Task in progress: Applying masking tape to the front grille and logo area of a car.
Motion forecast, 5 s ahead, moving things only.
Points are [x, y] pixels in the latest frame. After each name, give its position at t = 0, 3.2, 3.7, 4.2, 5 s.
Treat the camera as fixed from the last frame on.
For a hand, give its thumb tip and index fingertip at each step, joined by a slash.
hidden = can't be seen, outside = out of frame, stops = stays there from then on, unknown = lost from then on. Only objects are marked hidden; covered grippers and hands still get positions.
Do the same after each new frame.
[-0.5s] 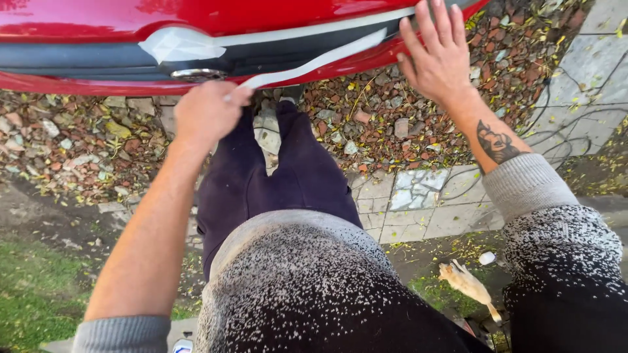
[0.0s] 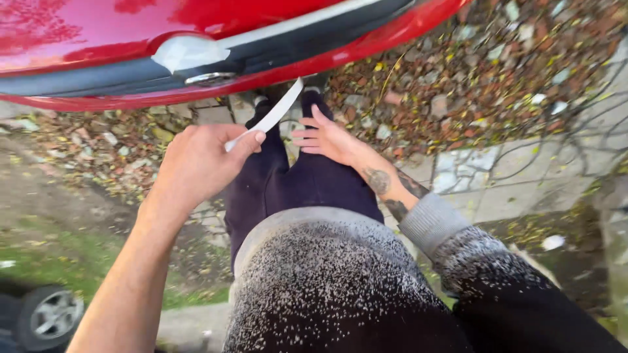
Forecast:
roll of white masking tape: [230, 146] [230, 70] [229, 68] [231, 64] [234, 98]
left hand: [258, 142]/[250, 149] [259, 59]/[253, 77] [258, 54]/[250, 73] [258, 56]/[250, 74] [255, 49]/[255, 73]

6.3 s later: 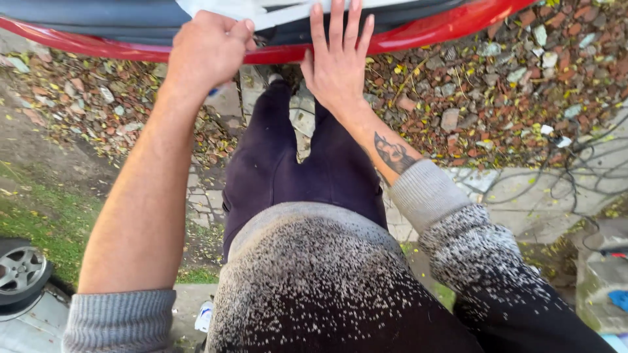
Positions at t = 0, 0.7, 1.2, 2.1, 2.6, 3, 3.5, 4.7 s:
roll of white masking tape: [215, 84] [207, 73] [182, 57] [139, 30] hidden hidden hidden [30, 15]
left hand: [248, 23]/[246, 47] [244, 13]/[238, 46] [249, 5]/[226, 20] [159, 18]/[164, 40] [148, 9]/[154, 36] [151, 4]/[156, 30] [161, 6]/[160, 22] [44, 6]/[58, 33]
right hand: [308, 49]/[317, 5] [275, 55]/[286, 5] [248, 47]/outside [240, 57]/[258, 11] [207, 57]/[185, 9] [207, 58]/[190, 8] [188, 50]/[178, 6] [111, 45]/outside

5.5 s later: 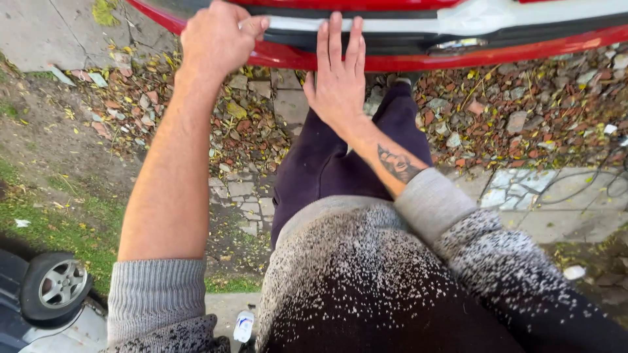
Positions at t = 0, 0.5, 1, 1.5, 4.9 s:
roll of white masking tape: [238, 27] [241, 29] [214, 28] [212, 28] [243, 79]
left hand: [265, 19]/[252, 32] [260, 26]/[247, 31] [237, 20]/[227, 25] [236, 20]/[226, 22] [241, 56]/[238, 53]
right hand: [311, 74]/[334, 22] [297, 65]/[269, 24] [290, 67]/[266, 27] [286, 55]/[262, 9] unknown

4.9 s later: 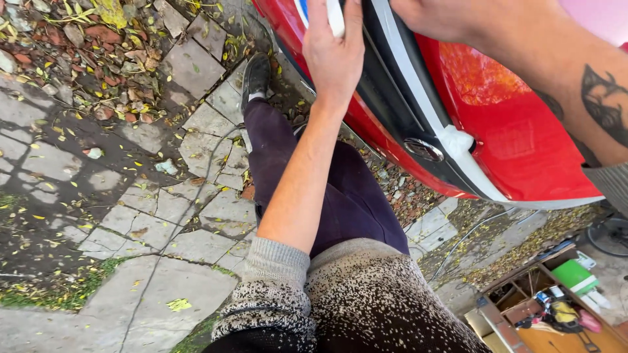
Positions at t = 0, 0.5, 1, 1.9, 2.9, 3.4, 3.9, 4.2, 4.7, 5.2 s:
roll of white masking tape: [320, 14] [336, 8] outside [431, 188] [434, 125] hidden hidden hidden hidden [367, 32]
left hand: outside outside outside [432, 212]/[465, 177] [438, 145]/[445, 132] [447, 89]/[441, 82] [452, 86]/[442, 80] [447, 82]/[436, 76] [429, 85]/[424, 81] [400, 47]/[374, 41]

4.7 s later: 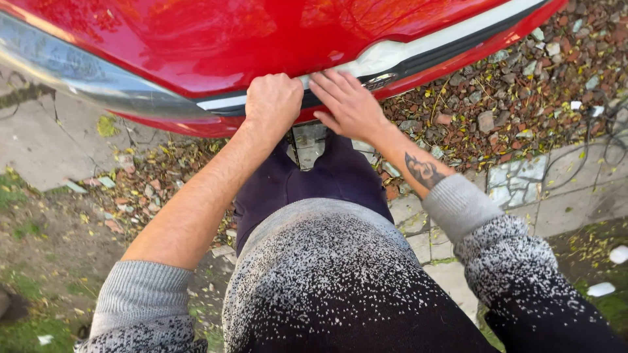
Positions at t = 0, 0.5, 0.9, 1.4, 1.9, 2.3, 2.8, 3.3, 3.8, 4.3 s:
roll of white masking tape: hidden [218, 146] [203, 120] hidden hidden hidden hidden [197, 151] [206, 148] [169, 145]
left hand: [289, 97]/[287, 97] [234, 130]/[235, 133] [217, 109]/[204, 114] [215, 104]/[204, 111] [213, 103]/[204, 111] [191, 108]/[186, 114] [191, 104]/[186, 110] [189, 104]/[202, 114] [192, 107]/[206, 113] [172, 138]/[177, 126]
right hand: [324, 106]/[321, 82] [333, 121]/[314, 86] [343, 124]/[319, 94] [302, 131]/[272, 106] [260, 135]/[228, 110] [257, 134]/[222, 108] [237, 142]/[218, 117] [239, 135]/[209, 115] [240, 128]/[218, 118] [241, 125]/[224, 117]

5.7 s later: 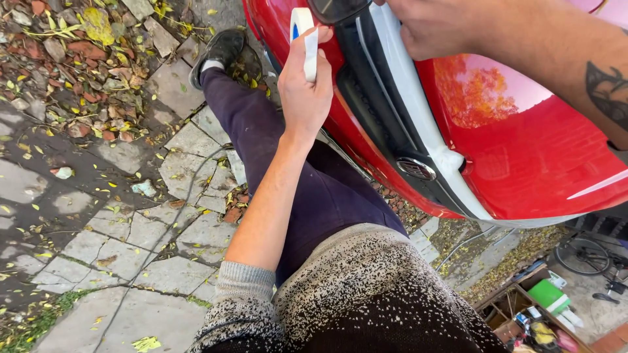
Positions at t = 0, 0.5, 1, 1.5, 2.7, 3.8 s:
roll of white masking tape: [303, 42] [317, 71] [325, 38] [359, 13] [362, 5] hidden
left hand: [322, 52]/[321, 28] [343, 95]/[348, 67] [358, 57]/[363, 28] outside/[371, 38] outside/[370, 28] outside/[364, 24]

